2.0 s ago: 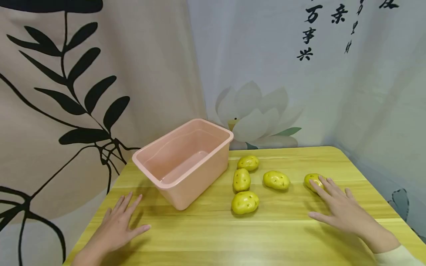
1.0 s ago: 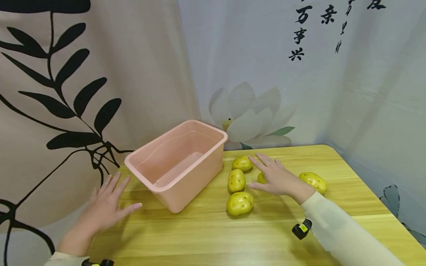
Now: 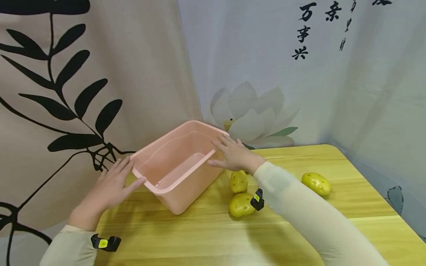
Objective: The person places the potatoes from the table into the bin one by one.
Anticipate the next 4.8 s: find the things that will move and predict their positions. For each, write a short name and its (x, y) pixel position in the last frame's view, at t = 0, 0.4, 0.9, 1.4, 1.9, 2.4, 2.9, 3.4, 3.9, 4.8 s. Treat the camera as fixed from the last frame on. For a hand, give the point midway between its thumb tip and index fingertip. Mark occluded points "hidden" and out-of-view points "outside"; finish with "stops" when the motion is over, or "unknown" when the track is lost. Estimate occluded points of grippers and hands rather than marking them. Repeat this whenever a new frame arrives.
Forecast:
pink plastic bin: (180, 164) (180, 164) (182, 164) (182, 166) (185, 170) (186, 175) (191, 179) (196, 179) stops
left hand: (135, 169) (144, 159) (148, 152) unknown
right hand: (206, 150) (203, 144) (204, 140) (205, 139) (207, 138) (208, 137) (212, 137) (212, 136) (213, 136) (211, 139)

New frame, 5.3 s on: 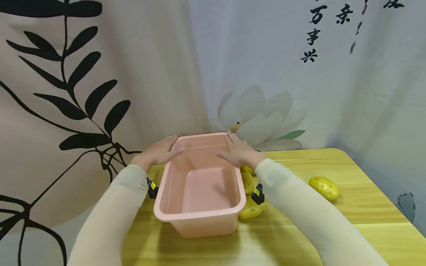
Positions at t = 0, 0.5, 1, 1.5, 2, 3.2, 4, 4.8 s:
pink plastic bin: (201, 185) (200, 186) (202, 190) (203, 196) (203, 202) (206, 209) stops
left hand: (177, 141) (182, 139) (181, 143) (180, 148) (179, 153) (181, 157) (189, 148) (190, 149)
right hand: (217, 143) (218, 144) (218, 146) (218, 150) (218, 153) (220, 160) (220, 160) (225, 159)

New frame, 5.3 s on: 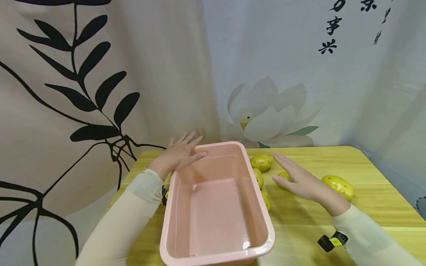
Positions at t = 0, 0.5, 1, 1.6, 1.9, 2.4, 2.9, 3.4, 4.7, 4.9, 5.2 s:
yellow potato: (337, 188) (337, 188) (337, 188) (332, 184) (331, 185) (333, 184) (333, 183) (329, 184) (314, 175) (311, 173) (305, 171)
right hand: (270, 165) (308, 171) (322, 174) (319, 179) (319, 180) (320, 180) (319, 180) (316, 182) (301, 172) (298, 171) (292, 169)

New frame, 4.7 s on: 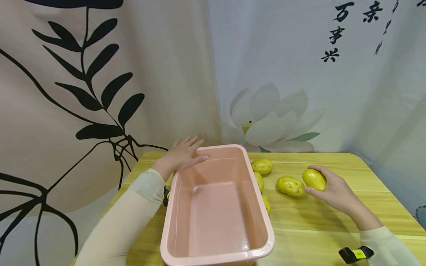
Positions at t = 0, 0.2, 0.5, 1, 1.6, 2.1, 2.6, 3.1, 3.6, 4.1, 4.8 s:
yellow potato: (315, 180) (312, 178) (306, 176) (293, 173) (278, 165) (265, 157) (253, 156) (232, 167) (226, 182) (217, 191) (201, 210)
right hand: (301, 177) (298, 176) (293, 174) (278, 172) (262, 164) (249, 157) (237, 157) (214, 169) (208, 189) (199, 201) (186, 221)

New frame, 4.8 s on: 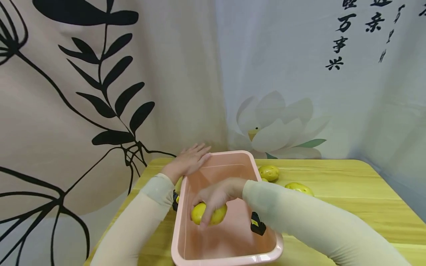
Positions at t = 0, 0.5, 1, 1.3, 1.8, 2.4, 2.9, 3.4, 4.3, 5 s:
yellow potato: (209, 213) (208, 217) (210, 224) (210, 225) (212, 249) stops
right hand: (194, 223) (194, 227) (196, 230) (197, 231) (195, 228) (196, 226) (196, 221) (197, 214) (227, 187) (252, 182)

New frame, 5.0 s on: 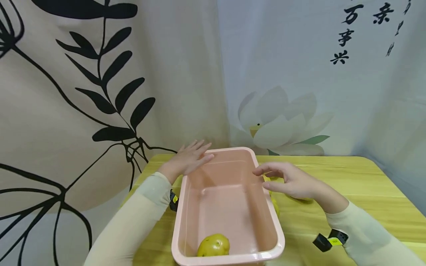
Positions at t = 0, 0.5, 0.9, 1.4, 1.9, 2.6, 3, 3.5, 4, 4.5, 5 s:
right hand: (254, 179) (276, 185) (296, 184) (298, 182) (291, 184) (286, 185) (285, 187) (285, 187) (285, 186) (287, 185) (287, 180)

